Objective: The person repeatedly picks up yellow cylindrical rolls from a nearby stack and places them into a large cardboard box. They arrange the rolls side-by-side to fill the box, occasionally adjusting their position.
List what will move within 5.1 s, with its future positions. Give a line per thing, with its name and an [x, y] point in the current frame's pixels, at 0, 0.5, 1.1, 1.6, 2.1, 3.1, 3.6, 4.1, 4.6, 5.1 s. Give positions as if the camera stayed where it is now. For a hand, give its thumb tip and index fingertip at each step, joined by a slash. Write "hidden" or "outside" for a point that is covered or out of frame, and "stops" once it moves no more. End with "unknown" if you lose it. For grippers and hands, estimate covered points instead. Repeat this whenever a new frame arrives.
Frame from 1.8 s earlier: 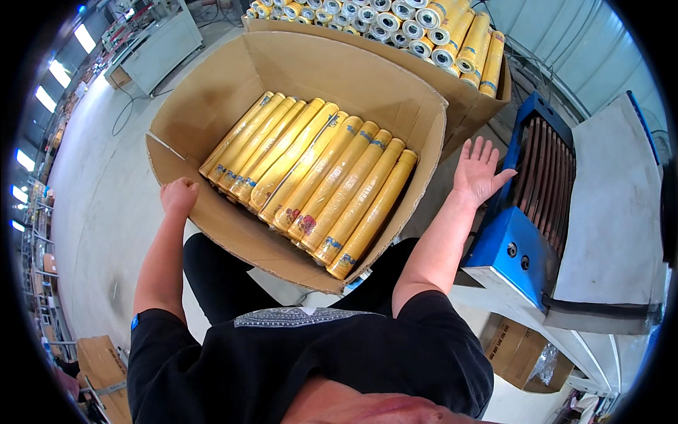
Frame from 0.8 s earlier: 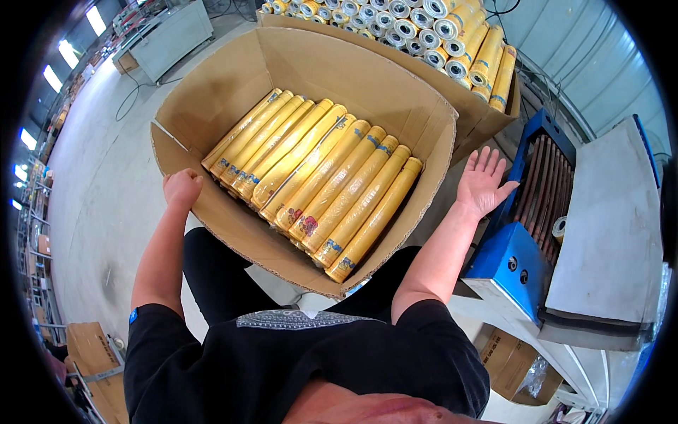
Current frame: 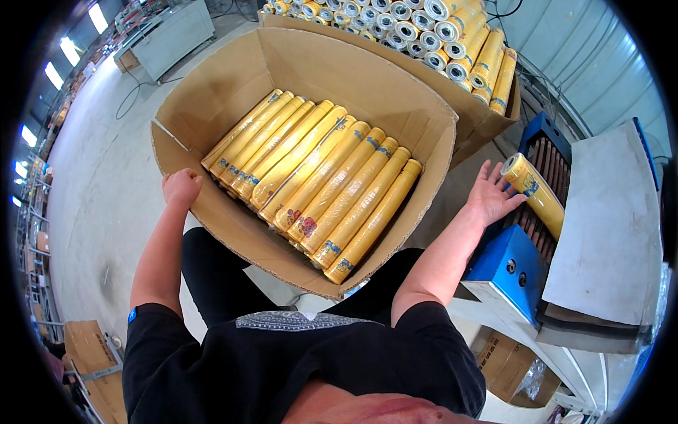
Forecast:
yellow plastic-wrapped roll: [538, 197] [492, 164] [394, 87] [235, 97] [277, 132] [283, 128] [275, 137] stops
yellow plastic-wrapped roll: hidden hidden [546, 209] [543, 205] [471, 118] [460, 81] [321, 68] [264, 119] [270, 120] [263, 133]
left hand: [197, 178]/[194, 179] [276, 144]/[268, 111] [318, 80]/[334, 42] [214, 125]/[201, 119] [258, 161]/[258, 155] [286, 144]/[283, 135] [346, 83]/[332, 74] [255, 148]/[251, 129] [258, 149]/[259, 145] [235, 174]/[234, 178]
right hand: [526, 196]/[520, 178] [460, 147]/[465, 137] [452, 180]/[449, 141] [544, 194]/[538, 180] [435, 152]/[439, 140] [410, 161]/[431, 140] [373, 168]/[384, 123] [388, 155]/[396, 129] [382, 164]/[388, 141] [392, 164]/[394, 144]

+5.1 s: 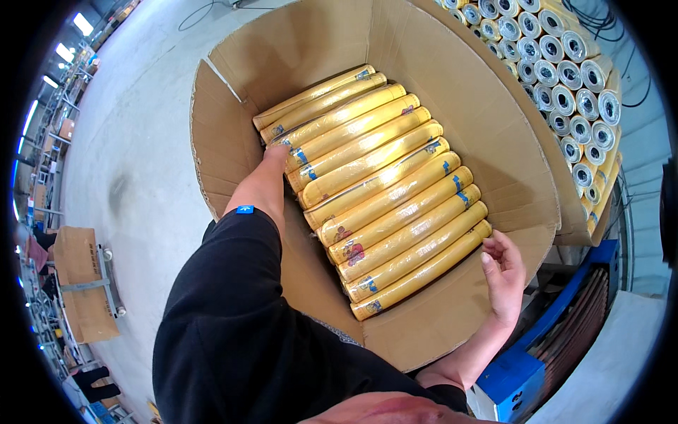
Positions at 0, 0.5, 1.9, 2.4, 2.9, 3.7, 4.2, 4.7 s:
yellow plastic-wrapped roll: [340, 116] [330, 131] stops
left hand: [289, 144]/[286, 146] [328, 131]/[324, 124] [287, 125]/[286, 118] [238, 132]/[236, 133] [259, 167]/[258, 158] [236, 181]/[241, 175] [241, 184]/[244, 176] [283, 198]/[282, 181]
right hand: [484, 257]/[496, 233] [497, 244]/[505, 226] [513, 236]/[528, 229] [516, 247]/[535, 226] [540, 241]/[554, 236] [466, 256]/[471, 249] [470, 253]/[473, 248] [471, 253]/[474, 248]

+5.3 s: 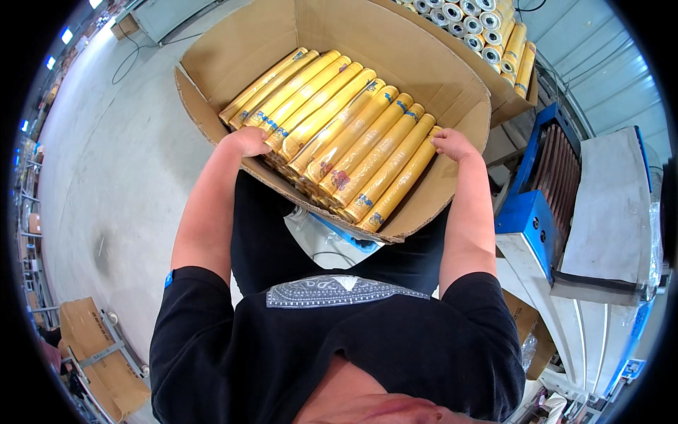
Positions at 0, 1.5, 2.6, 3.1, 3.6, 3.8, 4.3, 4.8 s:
yellow plastic-wrapped roll: hidden [521, 134] [287, 78] [283, 84] stops
yellow plastic-wrapped roll: hidden hidden [547, 151] [547, 151] [547, 151] [549, 160] [478, 96] [278, 42]
left hand: [269, 150]/[263, 142] [370, 102]/[366, 69] [273, 96]/[266, 80] [270, 101]/[265, 95] [260, 86]/[260, 79] [250, 80]/[243, 77] [460, 118]/[464, 63] [277, 64]/[278, 39]
right hand: [432, 141]/[434, 139] [494, 113]/[488, 106] [380, 169]/[379, 142] [380, 174]/[382, 149] [525, 157]/[517, 146] [552, 173]/[536, 166] [451, 101]/[449, 91] [483, 147]/[510, 141]

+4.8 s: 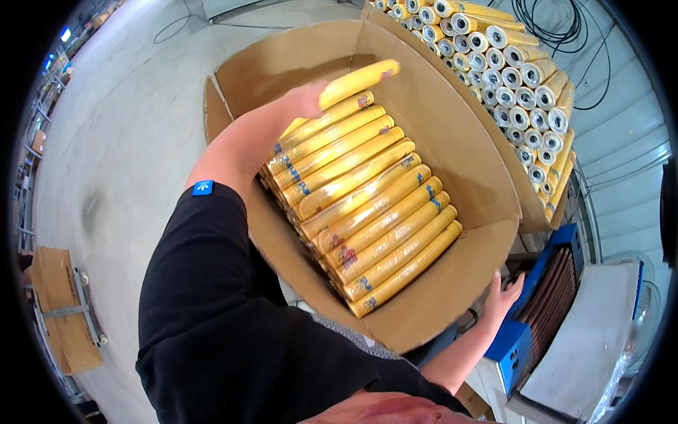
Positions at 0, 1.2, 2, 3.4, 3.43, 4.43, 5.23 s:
yellow plastic-wrapped roll: [332, 94] [310, 112] stops
yellow plastic-wrapped roll: hidden hidden hidden [522, 420] [522, 420] [531, 347] [310, 83]
left hand: [323, 114]/[332, 83] [282, 120]/[291, 109] [265, 177]/[266, 177] unknown
right hand: [496, 275]/[522, 273] [476, 264]/[495, 259] [477, 258]/[489, 253] [478, 259]/[488, 256] [478, 259]/[488, 255] [522, 265]/[517, 247] [460, 283]/[489, 269]

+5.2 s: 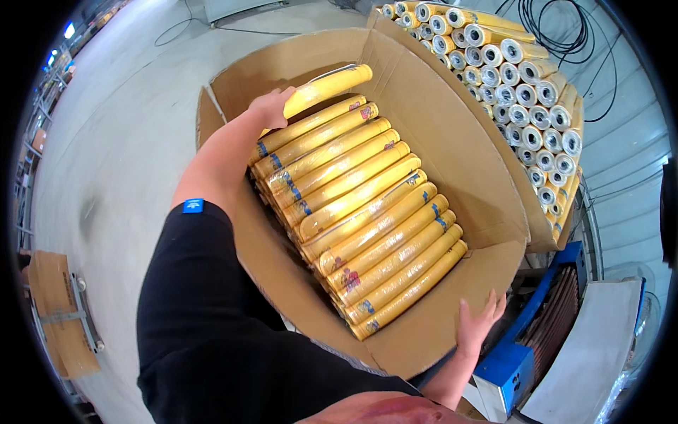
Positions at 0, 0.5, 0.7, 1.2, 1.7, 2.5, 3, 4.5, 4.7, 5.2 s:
yellow plastic-wrapped roll: [309, 95] [297, 113] stops
yellow plastic-wrapped roll: hidden hidden hidden hidden hidden hidden hidden [551, 312] [552, 310] [492, 282]
left hand: [282, 122]/[295, 89] [272, 131]/[273, 115] [271, 129]/[275, 117] [281, 127]/[281, 113] [282, 126]/[280, 112] [281, 146]/[280, 131] [246, 151]/[247, 142] [246, 195]/[240, 179] [259, 187]/[255, 170] [469, 269]/[464, 232]
right hand: [466, 306]/[495, 292] [470, 313]/[492, 297] [471, 312]/[490, 297] [473, 309]/[489, 297] [472, 303]/[488, 292] [468, 304]/[485, 292] [468, 289]/[484, 282] [545, 322]/[539, 305] [560, 303]/[558, 294] [441, 309]/[465, 281]

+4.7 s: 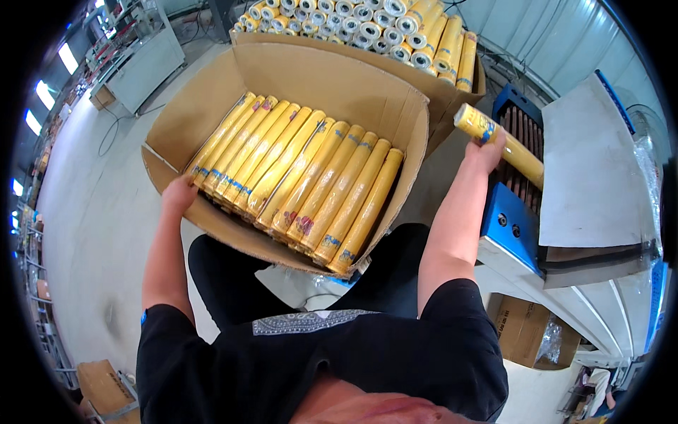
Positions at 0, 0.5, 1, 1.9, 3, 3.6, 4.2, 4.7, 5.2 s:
yellow plastic-wrapped roll: [505, 146] [340, 122] [359, 191] [367, 199] [359, 202] stops
left hand: [196, 185]/[191, 177] [350, 140]/[335, 121] [355, 220]/[343, 194] [355, 226]/[348, 208] [275, 230]/[277, 217] [279, 220]/[279, 209] [278, 201]/[275, 196] [210, 194]/[210, 196] [202, 199]/[202, 196]
right hand: [502, 131]/[499, 128] [342, 182]/[352, 150] [426, 152]/[437, 146] [426, 149]/[429, 147] [440, 157]/[438, 161] [447, 160]/[442, 166] [459, 156]/[453, 156] [425, 141]/[420, 143] [470, 165]/[465, 159]

